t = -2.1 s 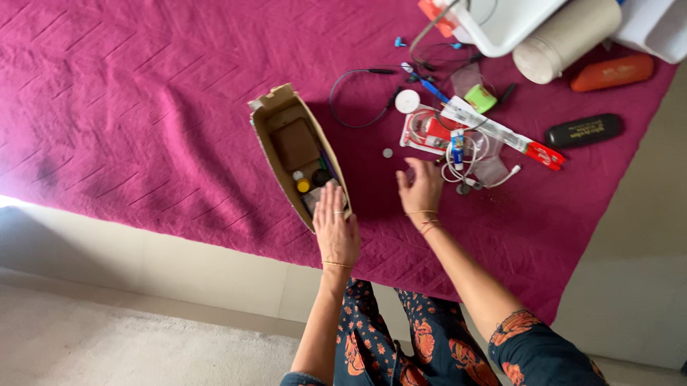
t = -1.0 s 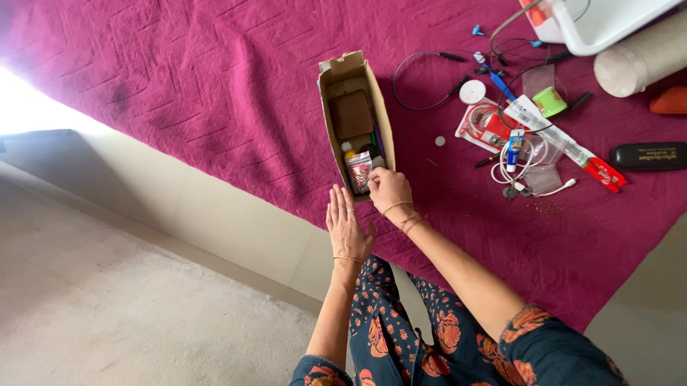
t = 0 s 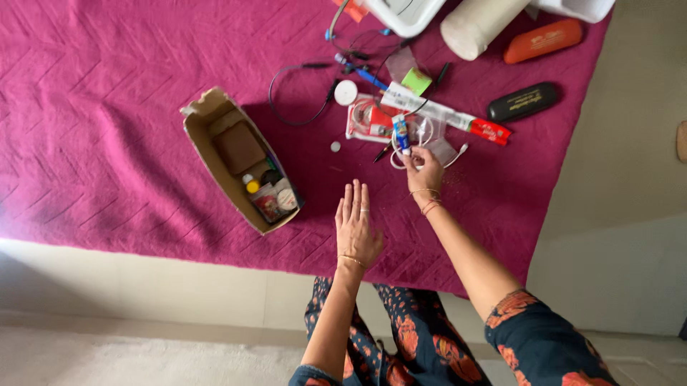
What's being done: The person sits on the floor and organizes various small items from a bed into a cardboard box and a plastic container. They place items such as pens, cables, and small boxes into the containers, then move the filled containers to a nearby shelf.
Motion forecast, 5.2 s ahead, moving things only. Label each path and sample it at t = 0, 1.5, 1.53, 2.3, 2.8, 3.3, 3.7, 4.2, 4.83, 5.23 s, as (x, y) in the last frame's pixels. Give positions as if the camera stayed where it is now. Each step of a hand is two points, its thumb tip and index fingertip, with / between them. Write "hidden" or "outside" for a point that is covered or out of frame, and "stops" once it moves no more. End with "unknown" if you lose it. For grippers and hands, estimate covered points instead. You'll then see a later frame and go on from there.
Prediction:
blue and white glue tube: (401, 134) (285, 182) stops
small clear plastic pouch: (442, 152) (442, 152) (442, 152) (436, 152) (427, 161) (399, 161) (285, 194) (273, 204) (281, 200) (281, 200)
left hand: (375, 232)/(361, 185) (299, 249)/(252, 215) (300, 249)/(254, 214) (402, 233)/(393, 177) (391, 236)/(376, 184) (372, 242)/(349, 190) (312, 248)/(260, 221) (302, 258)/(253, 226) (381, 222)/(359, 171) (399, 221)/(381, 167)
right hand: (403, 154)/(411, 148) (285, 198)/(297, 195) (286, 200)/(296, 195) (436, 162)/(452, 143) (431, 164)/(442, 161) (402, 159)/(409, 155) (292, 191)/(292, 183) (283, 204)/(270, 186) (419, 140)/(436, 133) (423, 137)/(443, 130)

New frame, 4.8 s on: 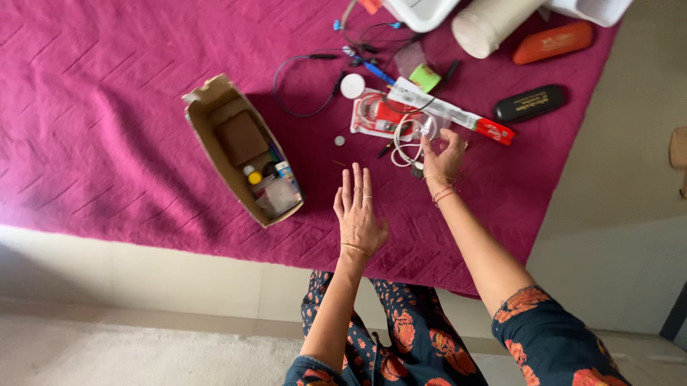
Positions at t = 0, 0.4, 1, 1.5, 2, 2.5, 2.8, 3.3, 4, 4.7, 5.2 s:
larger clear zip bag: (433, 125) (431, 126) (379, 137) (271, 198) (273, 191) stops
coiled white USB cable: (409, 142) (409, 142) (409, 142) (409, 142) (409, 142) (409, 142) (409, 142) (407, 139) (333, 169) (273, 176) (264, 166)
left hand: (381, 221)/(362, 169) (400, 220)/(384, 165) (354, 208)/(316, 171) (285, 234)/(226, 216) (294, 235)/(243, 208) (353, 219)/(321, 175) (386, 225)/(367, 175) (384, 221)/(354, 175) (319, 182)/(313, 171) (286, 199)/(253, 183) (291, 205)/(264, 182)
right hand: (421, 139)/(439, 132) (425, 135)/(445, 129) (377, 144)/(385, 139) (278, 198)/(268, 187) (291, 206)/(272, 199) (374, 157)/(384, 141) (403, 176)/(417, 142) (401, 156)/(405, 155) (353, 168)/(344, 165) (294, 180)/(299, 148) (289, 177)/(277, 151)

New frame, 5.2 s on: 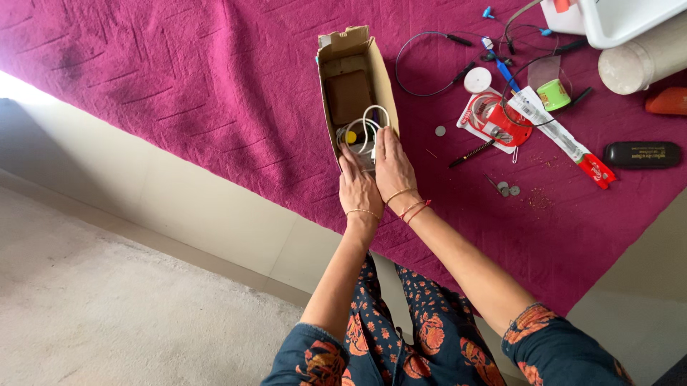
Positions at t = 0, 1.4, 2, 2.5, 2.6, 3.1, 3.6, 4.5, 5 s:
black pen: (472, 153) (454, 162) (350, 151) hidden hidden hidden hidden hidden hidden
left hand: (368, 181)/(350, 150) (433, 200)/(429, 164) (346, 181)/(330, 158) (367, 183)/(353, 157) (388, 185)/(381, 157) (458, 208)/(457, 180) (445, 205)/(440, 179) (371, 208)/(344, 180) (424, 216)/(420, 179)
right hand: (381, 152)/(381, 123) (462, 175)/(467, 170) (351, 162)/(354, 152) (379, 163)/(382, 154) (421, 164)/(425, 160) (495, 197)/(507, 179) (491, 192)/(503, 187) (370, 174)/(368, 165) (487, 190)/(502, 182)

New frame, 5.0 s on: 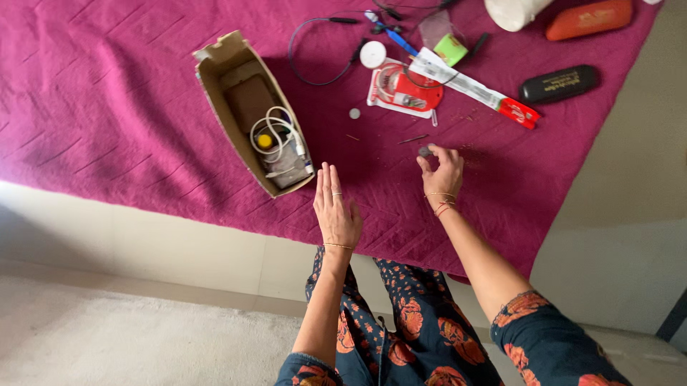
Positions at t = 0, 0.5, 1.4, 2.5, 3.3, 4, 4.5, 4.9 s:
silver coin: (435, 151) (435, 151) (435, 151) (358, 157) hidden hidden hidden hidden
thin dark metal stick: (414, 138) (414, 138) (414, 138) (414, 138) (414, 138) (304, 150) hidden hidden
left hand: (350, 201)/(330, 166) (365, 201)/(352, 163) (321, 212)/(285, 174) (342, 201)/(303, 169) (341, 207)/(310, 169) (316, 204)/(272, 170) (344, 193)/(319, 148) (359, 177)/(339, 129)
right hand: (418, 159)/(429, 148) (421, 160)/(426, 150) (335, 153)/(338, 145) (357, 153)/(363, 151) (410, 148)/(410, 132) (311, 155)/(313, 150) (397, 117)/(412, 95) (406, 113)/(432, 70)

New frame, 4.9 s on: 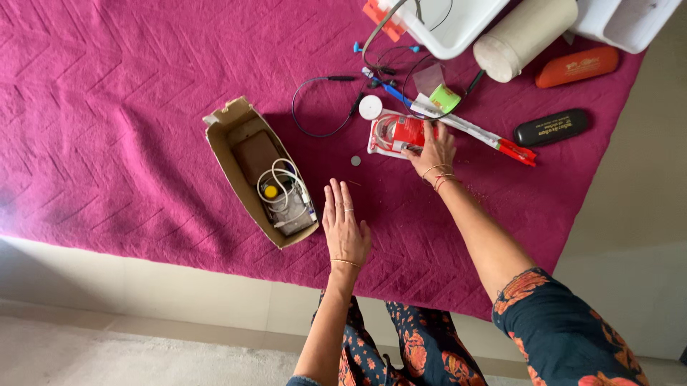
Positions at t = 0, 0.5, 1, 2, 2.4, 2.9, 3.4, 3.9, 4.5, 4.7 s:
red and white cable package: (399, 135) (391, 138) (380, 155) (284, 186) (274, 189) stops
brown metal disc: hidden hidden hidden (350, 173) (353, 173) (356, 172) (289, 189) (288, 175) stops
left hand: (360, 225)/(339, 182) (344, 208)/(317, 165) (314, 224)/(278, 193) (270, 234)/(246, 201) (304, 228)/(277, 193) (324, 225)/(297, 190) (303, 224)/(245, 207) (303, 226)/(247, 210) (301, 231)/(246, 209) (299, 231)/(246, 209)
right hand: (405, 154)/(427, 114) (393, 165)/(406, 124) (382, 149)/(399, 160) (299, 214)/(280, 189) (350, 171)/(353, 158) (361, 177)/(355, 164) (290, 189)/(287, 181) (349, 165)/(352, 156) (361, 175)/(354, 157) (365, 174)/(359, 162)

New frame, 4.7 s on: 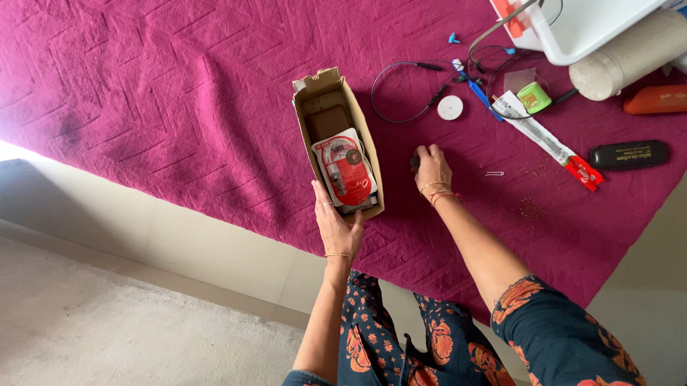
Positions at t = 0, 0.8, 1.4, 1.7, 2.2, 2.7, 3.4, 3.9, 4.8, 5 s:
white paper clip: (494, 174) (494, 174) (494, 174) (494, 173) (447, 175) hidden hidden hidden hidden hidden
small round white jar: (450, 107) (450, 107) (450, 107) (450, 107) (450, 107) (450, 107) (450, 107) (450, 107) (417, 123) (372, 145)
left hand: (358, 212)/(313, 180) (367, 206)/(331, 177) (459, 212)/(446, 171) (460, 214)/(447, 174) (417, 215)/(391, 184) (371, 223)/(339, 198) (366, 228)/(342, 198) (378, 207)/(351, 173) (392, 161)/(368, 119) (364, 183)/(333, 151)
right hand: (421, 168)/(417, 155) (410, 152)/(416, 144) (503, 176)/(506, 169) (486, 180)/(490, 172) (443, 181)/(447, 177) (386, 171)/(391, 167) (408, 169)/(415, 168) (417, 146)/(433, 137) (406, 124)/(421, 116) (366, 148)/(375, 133)

